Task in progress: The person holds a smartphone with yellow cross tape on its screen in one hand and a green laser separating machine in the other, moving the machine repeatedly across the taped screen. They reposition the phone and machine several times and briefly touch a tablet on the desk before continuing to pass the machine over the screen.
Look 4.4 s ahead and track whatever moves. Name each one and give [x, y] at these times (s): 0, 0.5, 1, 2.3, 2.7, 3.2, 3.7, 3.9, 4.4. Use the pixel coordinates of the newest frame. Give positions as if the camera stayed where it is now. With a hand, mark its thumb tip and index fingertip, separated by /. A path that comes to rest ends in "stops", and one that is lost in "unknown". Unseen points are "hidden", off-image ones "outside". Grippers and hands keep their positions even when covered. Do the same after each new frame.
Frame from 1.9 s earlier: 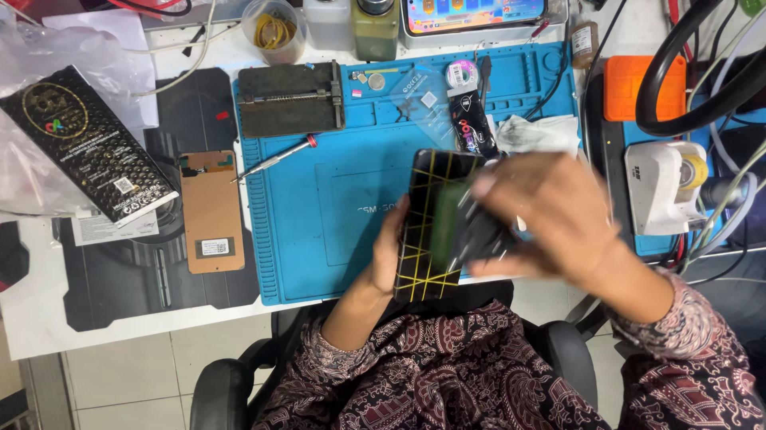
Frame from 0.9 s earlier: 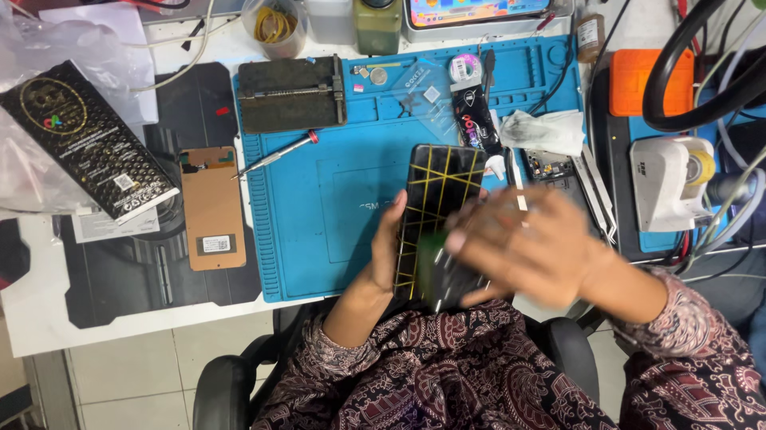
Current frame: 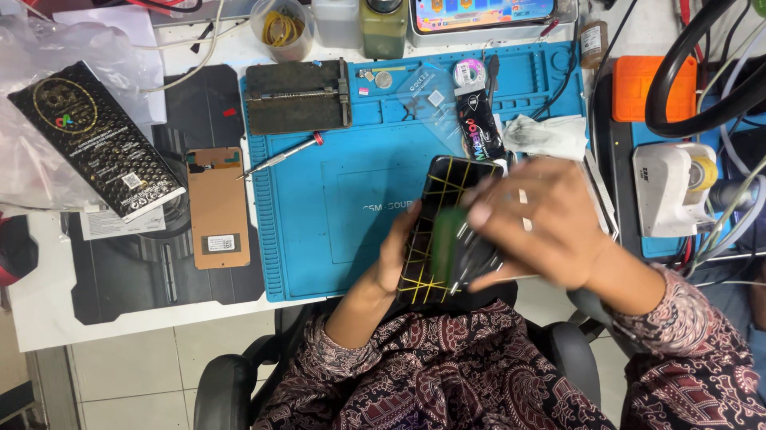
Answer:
black smartphone wrapped in yellow bands: [445, 225] [441, 228] [441, 229] [425, 230] [436, 241] stops
green and black cooling fan unit: [467, 248] [478, 241] [494, 201] [462, 245] [491, 230] [502, 196] [478, 223] [464, 245] [482, 224]
left hand: [412, 204]/[465, 210] [411, 201]/[463, 207] [411, 198]/[464, 225] [428, 260]/[449, 202] [411, 253]/[453, 211] [400, 240]/[459, 235] [401, 235]/[452, 242] [400, 237]/[458, 218] [406, 240]/[457, 216]
right hand: [464, 286]/[474, 210] [470, 274]/[488, 200] [478, 231]/[521, 155] [461, 280]/[464, 203] [481, 265]/[501, 179] [485, 227]/[533, 145] [464, 265]/[480, 173] [462, 285]/[469, 203] [473, 264]/[500, 179]

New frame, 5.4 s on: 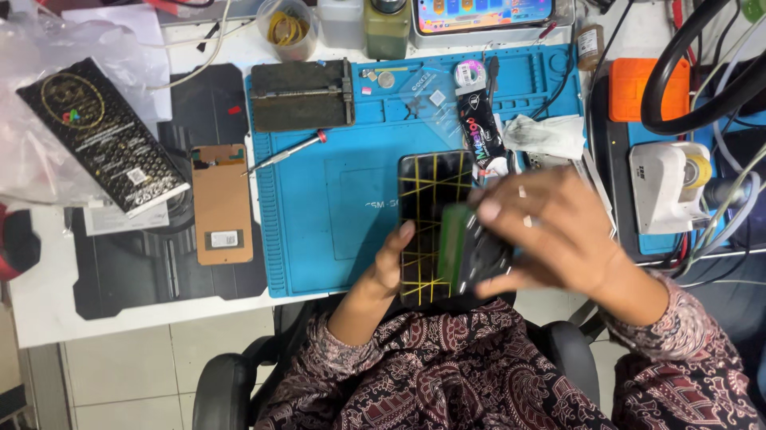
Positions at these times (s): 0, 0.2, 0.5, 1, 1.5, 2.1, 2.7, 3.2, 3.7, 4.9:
black smartphone wrapped in yellow bands: [434, 228] [447, 221] [458, 235] [458, 253] [448, 241] [437, 236] [423, 226] [429, 218] stops
green and black cooling fan unit: [475, 251] [464, 274] [489, 297] [501, 327] [501, 320] [495, 326] [506, 258] [482, 272] [469, 298] [464, 225]
left hand: [410, 223]/[459, 214] [425, 218]/[470, 193] [443, 229]/[482, 211] [437, 238]/[491, 216] [425, 214]/[493, 220] [411, 207]/[478, 199] [394, 203]/[433, 199] [399, 190]/[467, 183] [402, 181]/[472, 190] [402, 180]/[451, 185]
right hand: [471, 285]/[488, 207] [463, 310]/[470, 242] [480, 321]/[505, 261] [487, 349]/[520, 289] [487, 343]/[516, 283] [488, 351]/[517, 290] [482, 292]/[534, 215] [476, 306]/[502, 228] [480, 317]/[481, 257] [452, 256]/[480, 187]

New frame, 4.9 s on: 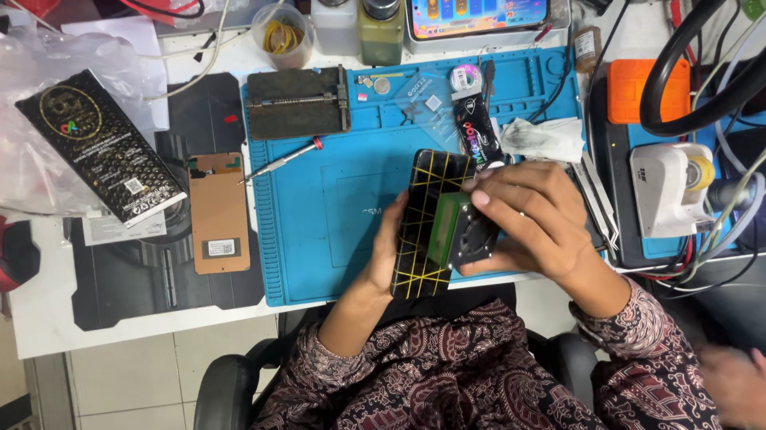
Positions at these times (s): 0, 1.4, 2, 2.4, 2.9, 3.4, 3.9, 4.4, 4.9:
black smartphone wrapped in yellow bands: [430, 225] [430, 224] [432, 225] [432, 222] [426, 224] [425, 229] [403, 220] [430, 234] [428, 225]
green and black cooling fan unit: [463, 231] [429, 301] [439, 275] [440, 269] [451, 250] [475, 196] [443, 298] [493, 182] [431, 292]
left hand: [402, 185]/[451, 190] [398, 188]/[459, 193] [398, 197]/[450, 202] [397, 200]/[445, 199] [396, 201]/[441, 200] [390, 197]/[439, 207] [354, 184]/[435, 171] [396, 202]/[451, 215] [389, 204]/[448, 202]
right hand: [452, 261]/[478, 191] [435, 320]/[428, 262] [441, 300]/[443, 238] [434, 307]/[435, 235] [445, 287]/[455, 213] [453, 225]/[491, 151] [450, 336]/[441, 263] [473, 215]/[514, 141] [441, 324]/[431, 255]

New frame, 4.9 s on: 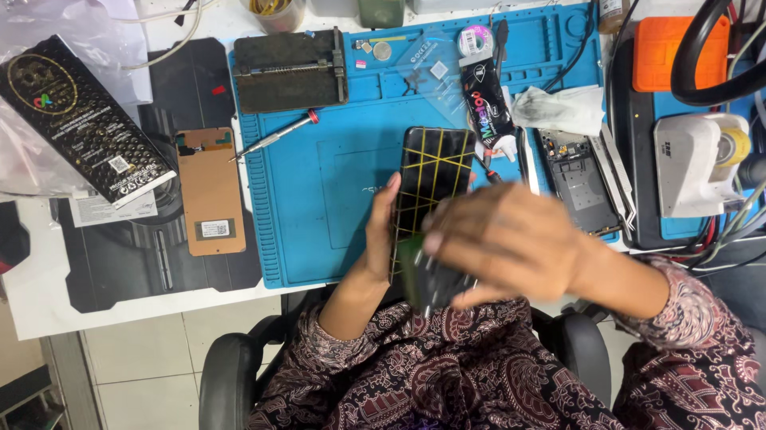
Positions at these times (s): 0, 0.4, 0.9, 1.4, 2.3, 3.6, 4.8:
black smartphone wrapped in yellow bands: [432, 203] [428, 188] [418, 172] [370, 209] [361, 211] [361, 205] [398, 165]
green and black cooling fan unit: [433, 275] [442, 254] [623, 309] [577, 369] [553, 361] [469, 391] [532, 357]
left hand: [392, 181]/[453, 179] [378, 154]/[452, 157] [339, 144]/[442, 122] [277, 210]/[370, 134] [266, 231]/[383, 144] [273, 236]/[372, 114] [471, 250]/[402, 106]
right hand: [443, 306]/[434, 237] [433, 292]/[435, 208] [540, 326]/[684, 231] [509, 366]/[633, 336] [539, 296]/[600, 311] [471, 327]/[547, 354] [552, 302]/[598, 319]

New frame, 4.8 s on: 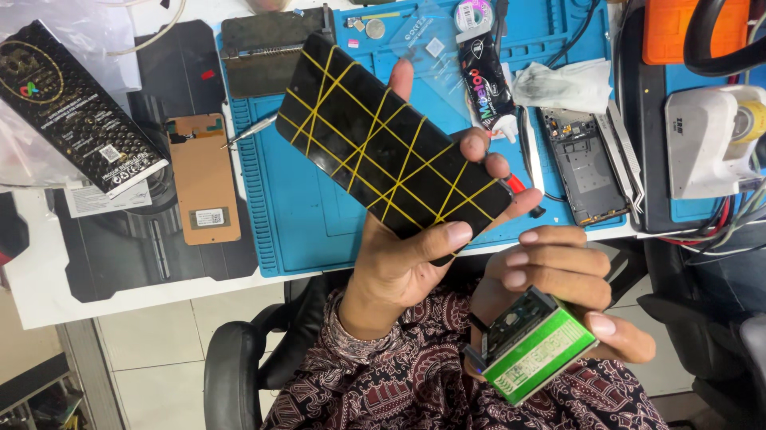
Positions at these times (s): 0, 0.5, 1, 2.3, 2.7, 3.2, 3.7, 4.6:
black smartphone wrapped in yellow bands: [393, 149] [393, 161] [384, 161] [381, 165] [400, 187] [430, 177] [423, 172] [411, 164]
green and black cooling fan unit: [531, 345] [626, 305] [534, 349] [539, 332] [563, 365] [556, 383] [532, 373] [616, 363]
left hand: [467, 236]/[397, 88] [470, 238]/[398, 94] [462, 232]/[391, 96] [463, 230]/[389, 101] [444, 275]/[441, 114] [469, 298]/[481, 131] [460, 291]/[473, 130] [473, 283]/[456, 108]
right hand: [552, 289]/[602, 306] [547, 267]/[693, 250] [480, 353]/[602, 316] [476, 330]/[601, 302] [465, 342]/[594, 339] [522, 339]/[547, 288] [555, 341]/[604, 336] [564, 281]/[609, 287]

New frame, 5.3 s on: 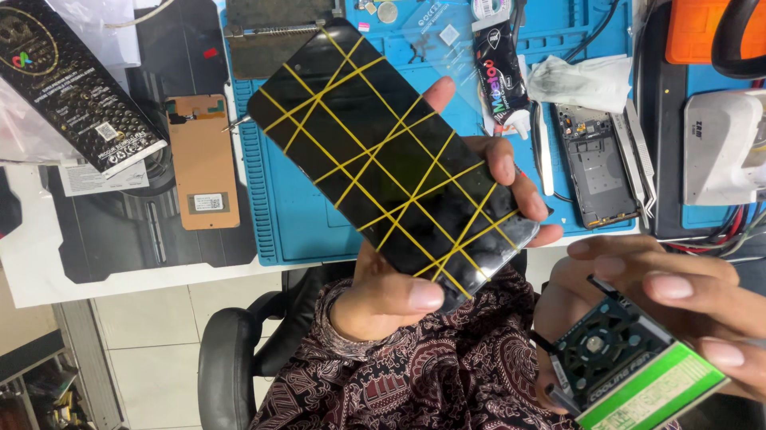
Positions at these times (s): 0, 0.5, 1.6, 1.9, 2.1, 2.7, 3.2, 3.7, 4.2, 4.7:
black smartphone wrapped in yellow bands: [393, 165] [398, 165] [410, 157] [400, 157] [394, 159] [452, 211] [471, 223] [470, 204] [460, 196] [458, 191]
green and black cooling fan unit: [632, 368] [634, 371] [621, 368] [639, 351] [557, 347] [592, 276] [620, 264] [519, 308] [518, 307] [549, 302]
left hand: [446, 283]/[444, 82] [451, 294]/[445, 90] [464, 286]/[446, 90] [462, 284]/[435, 89] [436, 251]/[433, 97] [376, 227]/[478, 175] [414, 246]/[481, 229] [436, 219]/[500, 198] [418, 184]/[493, 177] [422, 183]/[491, 172]
right hand: [657, 306]/[603, 266] [573, 364]/[671, 334] [526, 347]/[604, 293] [594, 354]/[622, 283] [517, 323]/[647, 296] [579, 241]/[669, 222] [546, 260]/[689, 210] [509, 265]/[566, 272] [496, 270]/[554, 259] [536, 275]/[591, 244]

